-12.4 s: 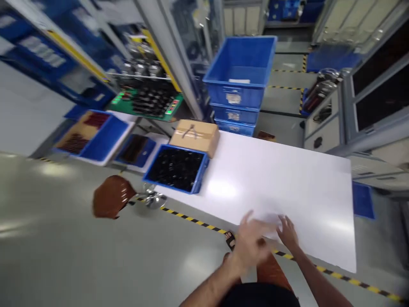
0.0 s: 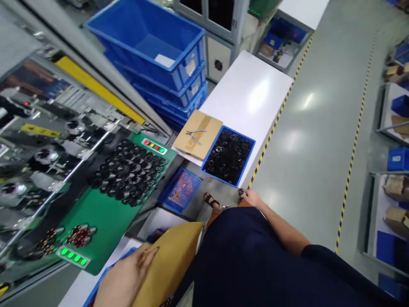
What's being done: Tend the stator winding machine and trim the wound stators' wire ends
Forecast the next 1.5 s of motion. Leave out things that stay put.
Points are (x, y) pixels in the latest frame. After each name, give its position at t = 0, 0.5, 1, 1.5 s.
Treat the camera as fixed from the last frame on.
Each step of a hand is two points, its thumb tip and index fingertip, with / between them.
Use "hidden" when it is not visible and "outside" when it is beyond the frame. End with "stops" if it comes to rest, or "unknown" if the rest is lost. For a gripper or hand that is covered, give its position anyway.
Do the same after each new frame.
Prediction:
tan paper sheet: (169, 260) (268, 153) (271, 116) (251, 105)
black pen: (243, 192) (327, 221) (321, 182) (298, 100)
left hand: (154, 248)/(152, 248) (261, 146)/(245, 150) (261, 116)/(257, 120) (245, 113)/(244, 115)
right hand: (239, 194)/(241, 193) (315, 214)/(316, 218) (311, 171)/(311, 181) (297, 93)/(294, 107)

